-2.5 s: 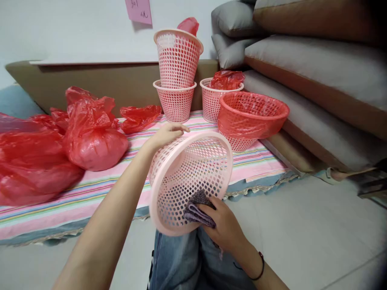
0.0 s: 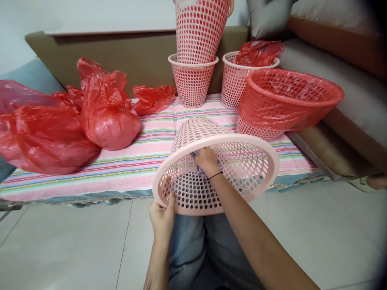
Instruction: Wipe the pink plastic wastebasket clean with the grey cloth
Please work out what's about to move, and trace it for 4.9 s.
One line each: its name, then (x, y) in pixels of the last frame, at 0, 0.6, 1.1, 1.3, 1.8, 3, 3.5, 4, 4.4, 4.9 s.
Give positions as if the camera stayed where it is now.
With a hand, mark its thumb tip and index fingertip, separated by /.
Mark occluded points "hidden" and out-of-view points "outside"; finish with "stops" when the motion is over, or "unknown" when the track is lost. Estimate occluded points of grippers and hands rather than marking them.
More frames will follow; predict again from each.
grey cloth with purple edging: (198, 159) (197, 157) (195, 187) (196, 203) (204, 217) (199, 152) (197, 157) (197, 189) (200, 237) (209, 187)
left hand: (175, 190)/(168, 181) (170, 185)/(156, 177) (168, 188)/(154, 185) (168, 188)/(154, 185) (168, 180)/(166, 165) (173, 190)/(156, 181) (172, 188)/(157, 180) (171, 189)/(155, 182) (170, 185)/(157, 174) (174, 182)/(162, 165)
right hand: (198, 155)/(199, 154) (196, 159)/(198, 158) (197, 194)/(193, 186) (201, 213)/(193, 202) (208, 224)/(197, 211) (196, 154)/(188, 150) (196, 159)/(190, 156) (203, 195)/(191, 189) (213, 241)/(192, 237) (212, 194)/(205, 181)

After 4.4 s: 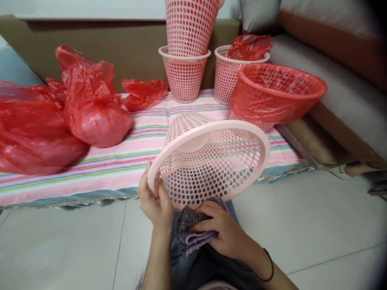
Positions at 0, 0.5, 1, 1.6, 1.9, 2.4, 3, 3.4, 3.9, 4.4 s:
grey cloth with purple edging: (195, 228) (203, 180) (206, 183) (208, 188) (210, 194) (220, 214) (214, 195) (218, 205) (212, 201) (217, 206)
left hand: (163, 179)/(149, 168) (166, 176)/(154, 158) (167, 186)/(151, 176) (196, 196)/(199, 186) (211, 198)/(191, 168) (215, 208)/(206, 199) (214, 199)/(207, 183) (205, 196)/(193, 182) (198, 197)/(198, 193) (198, 196)/(197, 196)
right hand: (207, 231)/(186, 229) (205, 187)/(199, 174) (200, 195)/(195, 186) (218, 187)/(215, 176) (227, 200)/(222, 185) (231, 210)/(230, 179) (231, 196)/(231, 187) (226, 193)/(221, 188) (221, 198)/(219, 187) (217, 203)/(217, 188)

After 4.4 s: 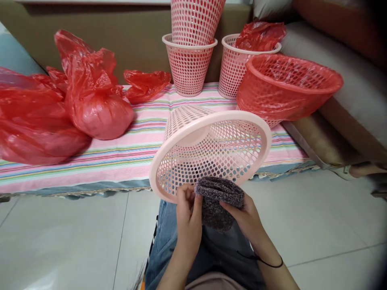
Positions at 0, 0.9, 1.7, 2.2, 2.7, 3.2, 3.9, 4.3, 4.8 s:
grey cloth with purple edging: (218, 201) (218, 225) (209, 192) (204, 191) (202, 186) (201, 188) (204, 185) (202, 182) (205, 182)
left hand: (200, 191)/(199, 191) (211, 190)/(209, 195) (198, 189)/(198, 178) (200, 191)/(193, 178) (200, 191)/(187, 176) (195, 190)/(187, 177) (201, 192)/(191, 176) (200, 188)/(191, 175) (205, 191)/(195, 178)
right hand: (219, 199)/(218, 184) (224, 198)/(225, 184) (207, 204)/(216, 172) (214, 206)/(207, 199) (212, 206)/(204, 204) (214, 207)/(209, 195) (233, 194)/(224, 189) (222, 208)/(213, 209) (217, 205)/(208, 200)

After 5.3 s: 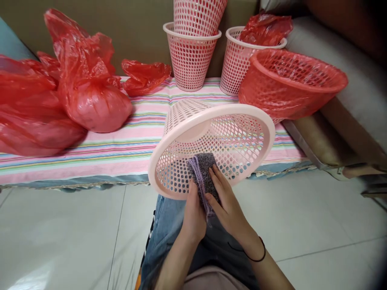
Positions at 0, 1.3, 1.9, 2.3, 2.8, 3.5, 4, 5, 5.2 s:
grey cloth with purple edging: (204, 180) (198, 170) (199, 168) (200, 175) (201, 176) (198, 176) (206, 154) (186, 185) (195, 197)
left hand: (196, 181)/(199, 171) (158, 183)/(158, 176) (158, 183)/(159, 178) (157, 185)/(160, 183) (157, 186)/(160, 183) (159, 184)/(162, 181) (159, 187)/(161, 182) (159, 187)/(159, 178) (151, 178)/(146, 162)
right hand: (208, 194)/(211, 168) (194, 167)/(187, 156) (189, 171)/(188, 156) (194, 181)/(189, 164) (213, 197)/(194, 178) (208, 193)/(192, 177) (205, 167)/(202, 153) (192, 200)/(178, 183) (202, 210)/(186, 191)

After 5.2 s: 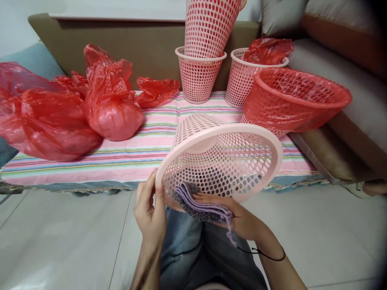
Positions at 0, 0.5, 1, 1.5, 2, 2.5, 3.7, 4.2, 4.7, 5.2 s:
pink plastic wastebasket: (215, 161) (220, 165) (226, 163) (221, 161) (215, 158) (215, 159) (216, 159) (218, 164) (214, 164) (216, 161)
grey cloth with purple edging: (201, 205) (212, 182) (211, 179) (196, 189) (213, 196) hidden (202, 207) (221, 195) (196, 149) (195, 153)
left hand: (162, 185)/(158, 170) (172, 186)/(166, 175) (183, 205)/(176, 198) (177, 198)/(173, 194) (169, 191)/(162, 181) (170, 192)/(164, 178) (171, 192)/(165, 183) (167, 190)/(165, 174) (175, 196)/(161, 181) (180, 196)/(169, 183)
right hand: (208, 219)/(193, 199) (217, 203)/(204, 180) (218, 199)/(205, 177) (208, 210)/(192, 188) (223, 206)/(206, 186) unknown

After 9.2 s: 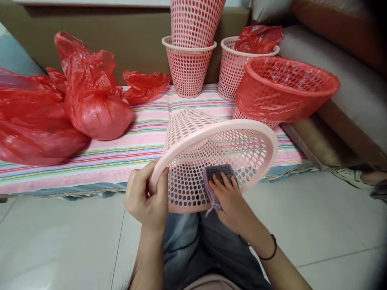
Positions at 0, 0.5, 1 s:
grey cloth with purple edging: (218, 183) (188, 194) (210, 165)
left hand: (164, 169)/(159, 162) (164, 168)/(159, 156) (170, 169)/(166, 154)
right hand: (217, 203)/(207, 181) (185, 212)/(178, 191) (208, 178)/(202, 160)

